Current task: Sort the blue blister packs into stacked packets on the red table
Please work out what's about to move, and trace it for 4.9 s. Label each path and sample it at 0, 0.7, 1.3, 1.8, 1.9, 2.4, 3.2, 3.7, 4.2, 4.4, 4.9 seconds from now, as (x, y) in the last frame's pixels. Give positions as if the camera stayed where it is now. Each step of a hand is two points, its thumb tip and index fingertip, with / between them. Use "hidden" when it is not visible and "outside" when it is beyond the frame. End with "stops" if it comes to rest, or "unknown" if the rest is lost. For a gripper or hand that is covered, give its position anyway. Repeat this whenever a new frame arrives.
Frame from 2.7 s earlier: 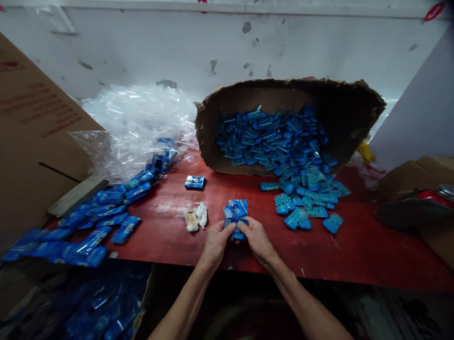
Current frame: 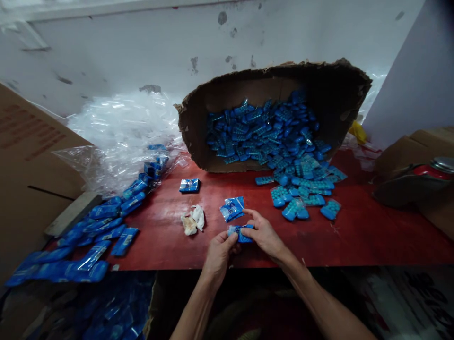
blue printed wrapper sleeve: (241, 233) (239, 232) (240, 237) (238, 238) (237, 236) (235, 233) (235, 235) (232, 235) (230, 227) (223, 223) (224, 216)
blue blister pack: (277, 197) (262, 206) (265, 210) (263, 209) (261, 209) (255, 232) (255, 234) (254, 237) (251, 234) (242, 237) (240, 226)
left hand: (239, 234)/(240, 237) (231, 232)/(233, 242) (237, 236)/(239, 240) (229, 234)/(233, 243) (228, 234)/(233, 243) (230, 233)/(235, 232) (230, 234)/(236, 233) (228, 233)/(233, 233) (228, 226)/(232, 226) (232, 225)/(235, 227) (236, 220)/(240, 219)
right hand: (241, 230)/(240, 212) (266, 211)/(257, 205) (247, 237)/(242, 218) (264, 218)/(262, 207) (264, 218)/(261, 210) (264, 236)/(254, 227) (261, 240)/(250, 231) (261, 247)/(249, 233) (256, 242)/(247, 228) (250, 246)/(241, 229) (244, 233)/(242, 222)

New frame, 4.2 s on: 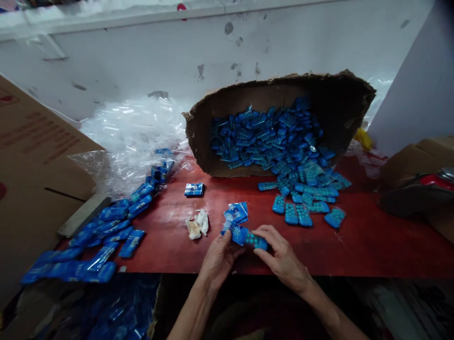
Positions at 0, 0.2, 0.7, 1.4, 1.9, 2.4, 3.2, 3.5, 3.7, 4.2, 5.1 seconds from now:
blue printed wrapper sleeve: (234, 233) (227, 229) (228, 223) (238, 224) (238, 231) (239, 231) (241, 231) (241, 231) (234, 232) (145, 212) (145, 212)
blue blister pack: (255, 241) (246, 243) (244, 233) (251, 237) (248, 236) (248, 236) (247, 235) (246, 234) (237, 233) (145, 212) (145, 212)
left hand: (232, 232)/(236, 232) (236, 231)/(239, 232) (240, 226)/(244, 225) (247, 234)/(253, 228) (247, 235)/(254, 229) (249, 236)/(255, 229) (250, 235)/(257, 231) (248, 235)/(258, 234) (235, 231)/(245, 230) (207, 229)/(210, 227) (236, 218)/(233, 208)
right hand: (259, 248)/(251, 234) (254, 253)/(244, 235) (248, 239)/(246, 228) (253, 255)/(248, 210) (255, 248)/(246, 217) (254, 251)/(247, 215) (254, 249)/(246, 218) (251, 250)/(245, 218) (245, 248)/(240, 220) (237, 214)/(234, 206) (245, 212)/(244, 211)

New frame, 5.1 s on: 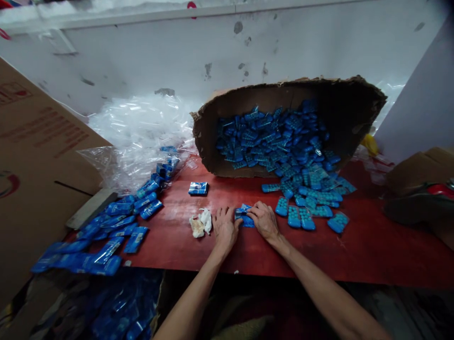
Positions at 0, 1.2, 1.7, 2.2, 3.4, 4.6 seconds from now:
blue printed wrapper sleeve: (243, 212) (244, 216) (246, 219) (246, 218) (245, 229) (250, 234)
blue blister pack: (282, 206) (282, 206) (282, 206) (282, 206) (281, 205) (274, 215)
left hand: (240, 219)/(237, 209) (245, 223)/(247, 227) (249, 225)/(249, 227) (249, 223)/(249, 233) (238, 222)/(240, 233) (242, 230)/(245, 240)
right hand: (249, 214)/(248, 212) (248, 223)/(251, 229) (251, 224)/(252, 228) (251, 224)/(253, 233) (278, 207)/(282, 204) (268, 223)/(268, 211)

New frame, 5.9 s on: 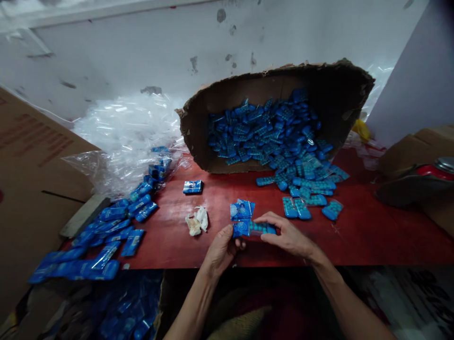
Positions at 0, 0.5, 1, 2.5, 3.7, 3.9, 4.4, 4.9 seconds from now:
blue blister pack: (262, 229) (260, 231) (259, 233) (259, 240) (249, 239) (249, 238) (249, 236) (243, 231)
left hand: (233, 226)/(239, 233) (233, 226)/(238, 233) (232, 225)/(236, 231) (235, 227)/(237, 234) (243, 232)/(250, 225) (245, 235)/(253, 230) stops
right hand: (263, 236)/(253, 224) (261, 239)/(252, 226) (260, 242)/(250, 229) (260, 247)/(251, 233) (253, 251)/(247, 211) (253, 253)/(243, 214) (252, 250)/(243, 216) (249, 245)/(241, 217)

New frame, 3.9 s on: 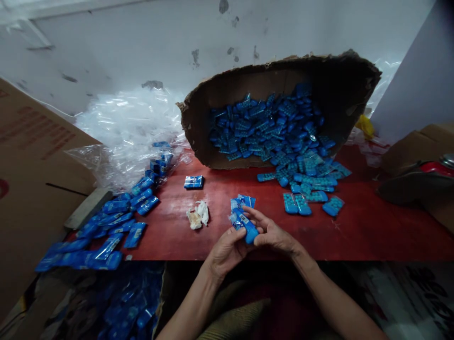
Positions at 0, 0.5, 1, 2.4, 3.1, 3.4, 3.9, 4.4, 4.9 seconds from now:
blue printed wrapper sleeve: (240, 222) (242, 223) (239, 223) (236, 226) (147, 215) hidden hidden hidden hidden
blue blister pack: (249, 231) (249, 230) (243, 224) (239, 227) (147, 215) hidden hidden hidden hidden
crumpled white rag: (198, 215) (198, 215) (198, 215) (198, 215) (198, 215) (198, 217) (209, 210) (210, 205) (216, 205)
left hand: (245, 229)/(253, 224) (249, 229)/(256, 228) (248, 229)/(255, 225) (246, 234)/(254, 229) (173, 224)/(172, 219) (201, 225)/(195, 213) (207, 214)/(209, 207) (209, 207)/(211, 200) (211, 208)/(213, 201)
right hand: (253, 246)/(243, 208) (252, 243)/(243, 210) (249, 238)/(241, 212) (245, 245)/(238, 217) (228, 207)/(224, 199) (201, 218)/(194, 212) (210, 211)/(208, 203) (213, 201)/(213, 206) (243, 193)/(243, 190)

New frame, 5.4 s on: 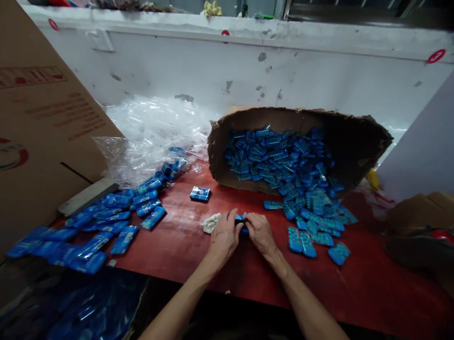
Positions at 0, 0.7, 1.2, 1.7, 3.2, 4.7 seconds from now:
small pile of flat blue wrappers: (241, 224) (242, 233) (249, 225) (243, 227) stops
left hand: (239, 223)/(239, 216) (238, 224)/(240, 228) (240, 227)/(242, 233) (240, 224)/(241, 223) (211, 235)/(214, 232) (228, 241)/(230, 230)
right hand: (247, 220)/(243, 221) (247, 232)/(243, 217) (244, 235)/(238, 226) (247, 224)/(244, 219) (217, 231)/(215, 233) (251, 239)/(247, 236)

